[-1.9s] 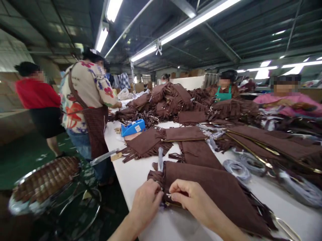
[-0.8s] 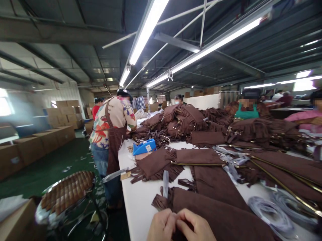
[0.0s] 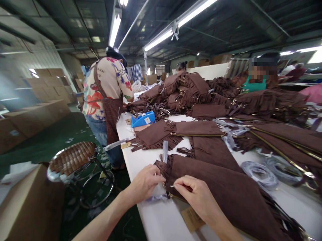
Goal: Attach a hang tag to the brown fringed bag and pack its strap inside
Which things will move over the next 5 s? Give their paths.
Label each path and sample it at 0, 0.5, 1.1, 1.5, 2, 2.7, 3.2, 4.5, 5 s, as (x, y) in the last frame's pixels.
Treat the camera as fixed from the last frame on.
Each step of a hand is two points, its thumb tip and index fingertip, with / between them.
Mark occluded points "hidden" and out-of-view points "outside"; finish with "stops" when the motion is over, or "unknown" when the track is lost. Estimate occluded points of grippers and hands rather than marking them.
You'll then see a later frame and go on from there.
brown fringed bag: (220, 195) (202, 185) (195, 182) (191, 181) (189, 179) (185, 176) (186, 176) (183, 170) (184, 173)
kraft paper hang tag: (192, 219) (190, 217) (185, 220) (184, 221) (183, 220) (182, 217) (182, 216) (182, 211) (182, 212)
left hand: (157, 180)/(165, 184) (162, 177)/(165, 183) (162, 174)/(165, 178) (162, 177)/(167, 181) (161, 178)/(164, 180) (158, 182)/(162, 179) (160, 182)/(161, 179) (160, 171)/(162, 172) (160, 179)/(164, 180)
right hand: (177, 184)/(174, 192) (175, 183)/(174, 192) (171, 181)/(170, 189) (169, 181)/(169, 189) (169, 180)/(169, 187) (168, 179)/(168, 185) (168, 178)/(168, 185) (169, 177)/(167, 184) (169, 176)/(168, 183)

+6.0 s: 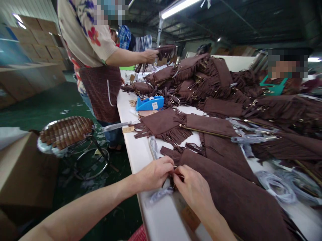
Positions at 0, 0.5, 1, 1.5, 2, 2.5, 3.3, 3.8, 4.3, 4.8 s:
brown fringed bag: (231, 195) (249, 196) (247, 195) (246, 195) (248, 198) (250, 199) (249, 200) (245, 197) (241, 196) (236, 195)
kraft paper hang tag: (191, 218) (206, 218) (210, 213) (207, 213) (209, 207) (205, 211) (204, 211) (204, 209) (201, 214) (199, 217)
left hand: (169, 173)/(173, 178) (181, 167)/(182, 172) (187, 165)/(189, 171) (183, 173)/(187, 182) (188, 178)/(190, 171) (190, 169)/(188, 178) (182, 170)/(181, 175) (172, 165)/(178, 171) (175, 182)/(171, 184) (175, 185)/(169, 183)
right hand: (178, 173)/(176, 178) (186, 171)/(190, 181) (191, 167)/(198, 177) (192, 169)/(198, 178) (204, 170)/(206, 179) (192, 174)/(194, 182) (189, 173)/(189, 182) (192, 172)/(192, 182) (186, 176)/(185, 184) (184, 176)/(184, 185)

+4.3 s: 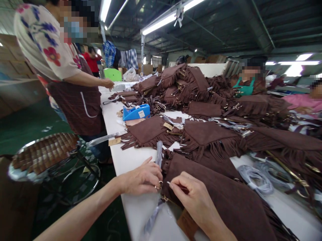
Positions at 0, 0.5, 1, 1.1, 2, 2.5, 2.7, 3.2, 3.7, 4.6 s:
brown fringed bag: (220, 196) (217, 196) (218, 198) (218, 198) (216, 196) (216, 194) (216, 194) (213, 196) (215, 196) (219, 199)
kraft paper hang tag: (188, 223) (187, 227) (186, 226) (186, 227) (183, 220) (184, 218) (184, 219) (184, 230) (186, 232) (190, 229)
left hand: (161, 193)/(158, 196) (162, 195)/(155, 194) (159, 195)/(157, 191) (158, 195)/(161, 189) (158, 197)/(157, 193) (157, 197)/(159, 181) (157, 199)/(160, 183) (155, 196)/(160, 198) (156, 198)/(157, 199) (155, 184)/(155, 186)
right hand: (172, 183)/(172, 192) (171, 185)/(172, 194) (171, 185)/(172, 194) (171, 185)/(172, 194) (166, 183)/(165, 191) (166, 183)/(162, 188) (166, 186)/(161, 192) (162, 192)/(164, 202) (162, 192)/(163, 201) (166, 195)/(163, 192)

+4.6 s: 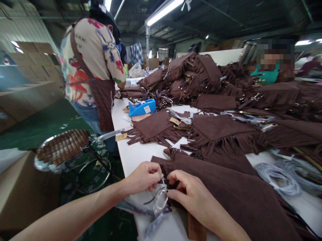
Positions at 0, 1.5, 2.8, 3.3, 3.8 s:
kraft paper hang tag: (196, 227) (189, 217) (203, 217) (172, 181) (175, 188)
left hand: (160, 179)/(160, 181) (169, 183)/(167, 185) (170, 186)/(167, 182) (162, 173)/(161, 176) (170, 184)/(168, 189)
right hand: (171, 191)/(168, 188) (172, 175)/(173, 178) (178, 180)/(172, 173) (182, 182)/(179, 172) (175, 178)/(173, 183)

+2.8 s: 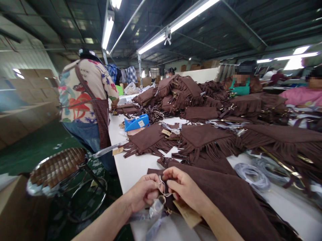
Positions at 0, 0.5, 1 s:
kraft paper hang tag: (188, 213) (161, 184) (165, 191)
left hand: (160, 188)/(158, 187) (153, 178)/(153, 181) (160, 187)/(159, 192)
right hand: (168, 184)/(163, 178) (168, 182)/(167, 175) (165, 183)/(163, 187)

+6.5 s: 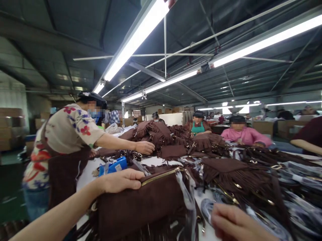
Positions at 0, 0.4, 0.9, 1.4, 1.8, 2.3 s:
brown fringed bag: (141, 204) (144, 236) (148, 217) (158, 226) (156, 239) (164, 213)
left hand: (144, 189)/(144, 192) (142, 209)/(140, 212) (182, 231)/(179, 231) (111, 201)/(110, 206) (138, 221)/(139, 229) (132, 223)/(136, 231)
right hand: (209, 209)/(212, 223) (186, 226)/(181, 226) (187, 223)/(185, 227) (193, 219)/(195, 226) (191, 227)/(189, 232) (206, 213)/(190, 204)

